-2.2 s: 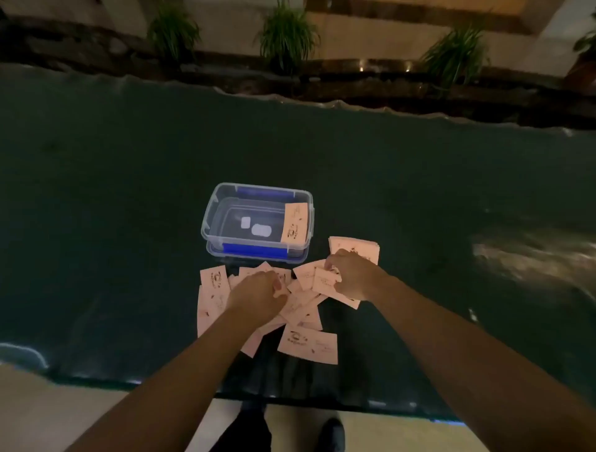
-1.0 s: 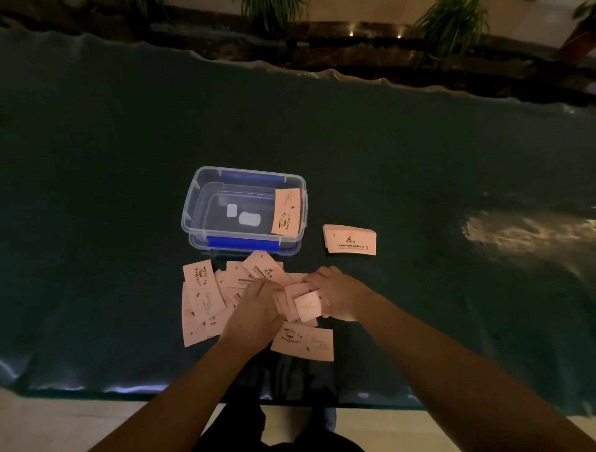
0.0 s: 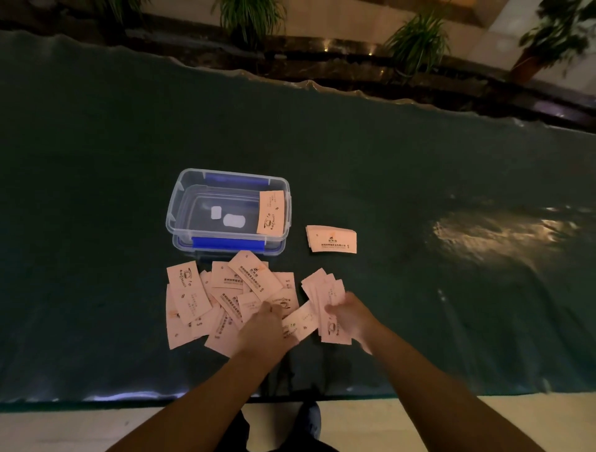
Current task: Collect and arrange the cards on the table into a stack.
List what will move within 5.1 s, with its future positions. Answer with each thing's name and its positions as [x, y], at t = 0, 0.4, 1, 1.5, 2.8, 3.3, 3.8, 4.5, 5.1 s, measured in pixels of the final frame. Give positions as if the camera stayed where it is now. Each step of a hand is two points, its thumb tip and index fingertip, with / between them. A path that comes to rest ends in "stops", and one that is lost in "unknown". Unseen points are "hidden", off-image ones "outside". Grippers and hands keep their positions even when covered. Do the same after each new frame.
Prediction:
bunch of pink cards: [327, 306] [316, 307] [278, 284] [266, 282] [318, 307] [321, 306] [320, 316] [298, 302] [275, 287]
left hand: [295, 333]/[283, 311] [299, 319]/[302, 323] [270, 315]/[267, 323] [263, 314]/[264, 316] [277, 301]/[246, 271] [287, 317]/[254, 278] [294, 309]/[275, 294] [274, 291]/[284, 272] [232, 295]/[221, 285]
right hand: [328, 306]/[331, 302] [321, 308]/[321, 307] [281, 281]/[283, 268] [269, 285]/[269, 267] [314, 305]/[316, 290] [318, 305]/[319, 288] [323, 315]/[324, 303] [311, 312]/[301, 289] [276, 293]/[272, 266]

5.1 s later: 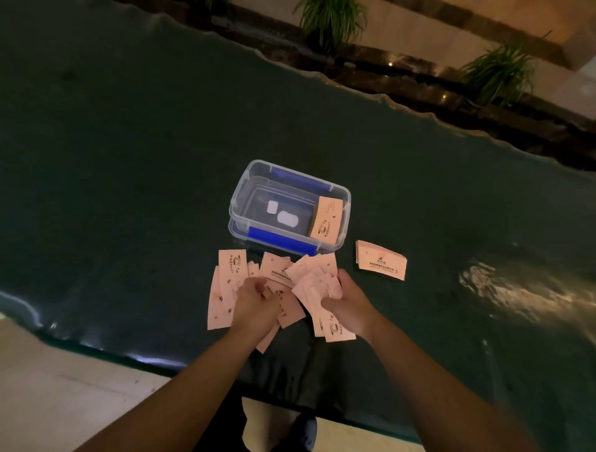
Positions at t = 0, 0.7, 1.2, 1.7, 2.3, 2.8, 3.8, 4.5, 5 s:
bunch of pink cards: [319, 295] [299, 283] [320, 305] [315, 299] [293, 297] [304, 308] [281, 299] [278, 301] [279, 309]
loose pink cards: [231, 287] [231, 287] [231, 287] [231, 287] [231, 290] [217, 298] [217, 298] [217, 298] [220, 290]
left hand: [276, 293]/[266, 280] [297, 297]/[280, 267] [315, 297]/[299, 273] [313, 338]/[288, 326] [292, 311]/[274, 289] [298, 319]/[286, 291] [263, 314]/[258, 296] [269, 309]/[264, 294] [238, 311]/[207, 285]
right hand: [319, 302]/[320, 274] [300, 293]/[306, 274] [315, 307]/[322, 291] [311, 302]/[315, 286] [288, 298]/[304, 283] [298, 308]/[306, 301] [280, 293]/[281, 280] [276, 297]/[280, 281] [280, 302]/[286, 284]

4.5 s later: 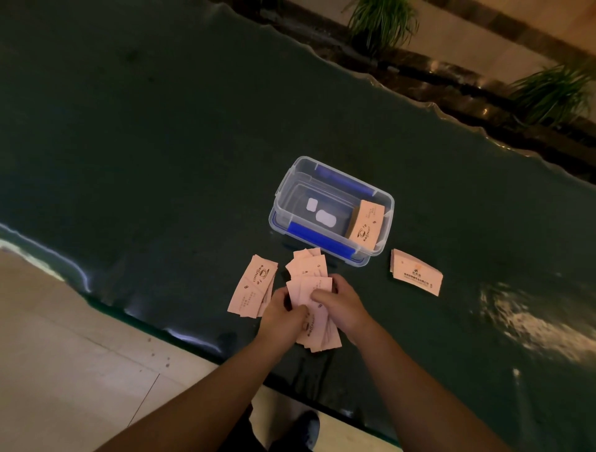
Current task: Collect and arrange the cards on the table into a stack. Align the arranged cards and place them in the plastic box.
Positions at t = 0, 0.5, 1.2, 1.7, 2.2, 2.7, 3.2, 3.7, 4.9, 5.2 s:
bunch of pink cards: [312, 298] [311, 306] [323, 303] [308, 300] [304, 302] [320, 286] [411, 276] [436, 281] [424, 276] [424, 291]
loose pink cards: [253, 287] [259, 279] [292, 295] hidden hidden hidden hidden hidden hidden hidden
left hand: [303, 305]/[297, 289] [270, 302]/[242, 273] [286, 290]/[274, 266] [281, 277]/[282, 276] [305, 269]/[306, 278] [335, 271]/[334, 255] [407, 258]/[397, 247] [449, 286]/[412, 265] [434, 267]/[391, 264] [439, 285]/[392, 272]
right hand: [310, 294]/[315, 279] [313, 300]/[321, 283] [325, 300]/[326, 284] [312, 291]/[315, 284] [305, 284]/[310, 284] [330, 277]/[329, 254] [478, 282]/[440, 276] [459, 291]/[472, 282] [434, 279]/[441, 274] [435, 296]/[435, 291]

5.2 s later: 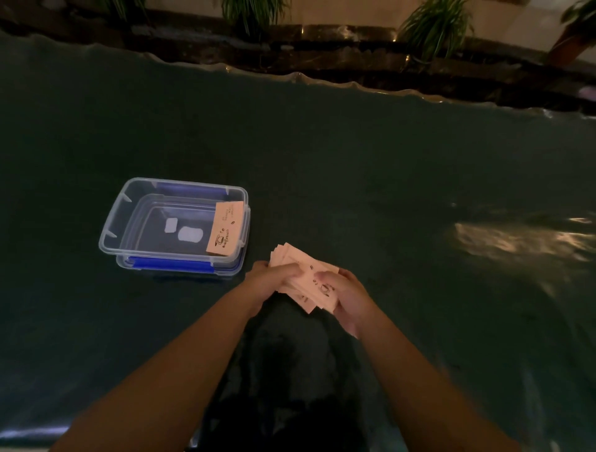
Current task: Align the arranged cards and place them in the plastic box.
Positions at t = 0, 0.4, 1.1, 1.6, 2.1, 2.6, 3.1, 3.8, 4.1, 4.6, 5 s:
bunch of pink cards: [304, 277] [300, 288] [287, 291] [272, 314] [281, 304] [284, 297] [307, 297] [303, 304] [302, 302] [299, 299] [303, 297]
left hand: [304, 269]/[276, 267] [312, 292]/[302, 276] [298, 332]/[285, 265] [281, 356]/[267, 274] [290, 333]/[282, 275] [291, 335]/[282, 277] [295, 329]/[288, 274] [287, 335]/[278, 271] [290, 329]/[278, 266] [288, 329]/[276, 273] [288, 323]/[280, 273]
right hand: [313, 280]/[323, 271] [310, 303]/[316, 293] [268, 333]/[283, 274] [274, 353]/[282, 281] [268, 331]/[278, 275] [288, 338]/[300, 288] [315, 334]/[322, 291] [313, 335]/[336, 271] [310, 330]/[330, 278] [309, 327]/[327, 267] [314, 325]/[334, 271]

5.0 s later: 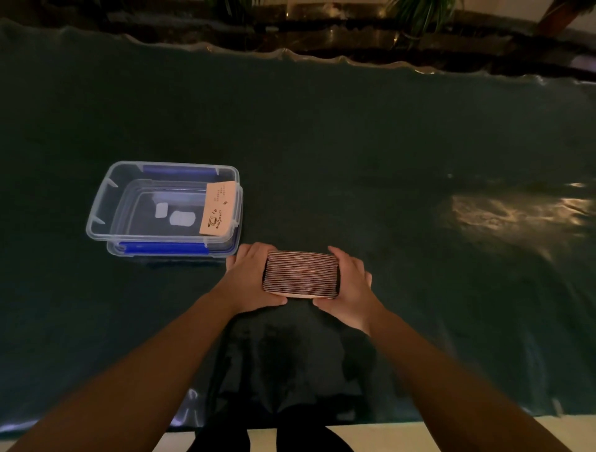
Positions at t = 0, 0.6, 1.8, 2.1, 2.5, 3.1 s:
bunch of pink cards: [301, 274] [301, 275] [166, 176] [155, 188] [171, 204] [169, 204]
left hand: [287, 300]/[276, 251] [294, 303]/[278, 253] [157, 174]/[165, 159] [145, 183]/[155, 176] [162, 191]/[171, 193] [154, 188]/[161, 184]
right hand: [314, 301]/[331, 246] [313, 303]/[326, 258] [157, 180]/[172, 159] [142, 179]/[166, 178] [166, 193]/[189, 197] [175, 197]/[181, 195]

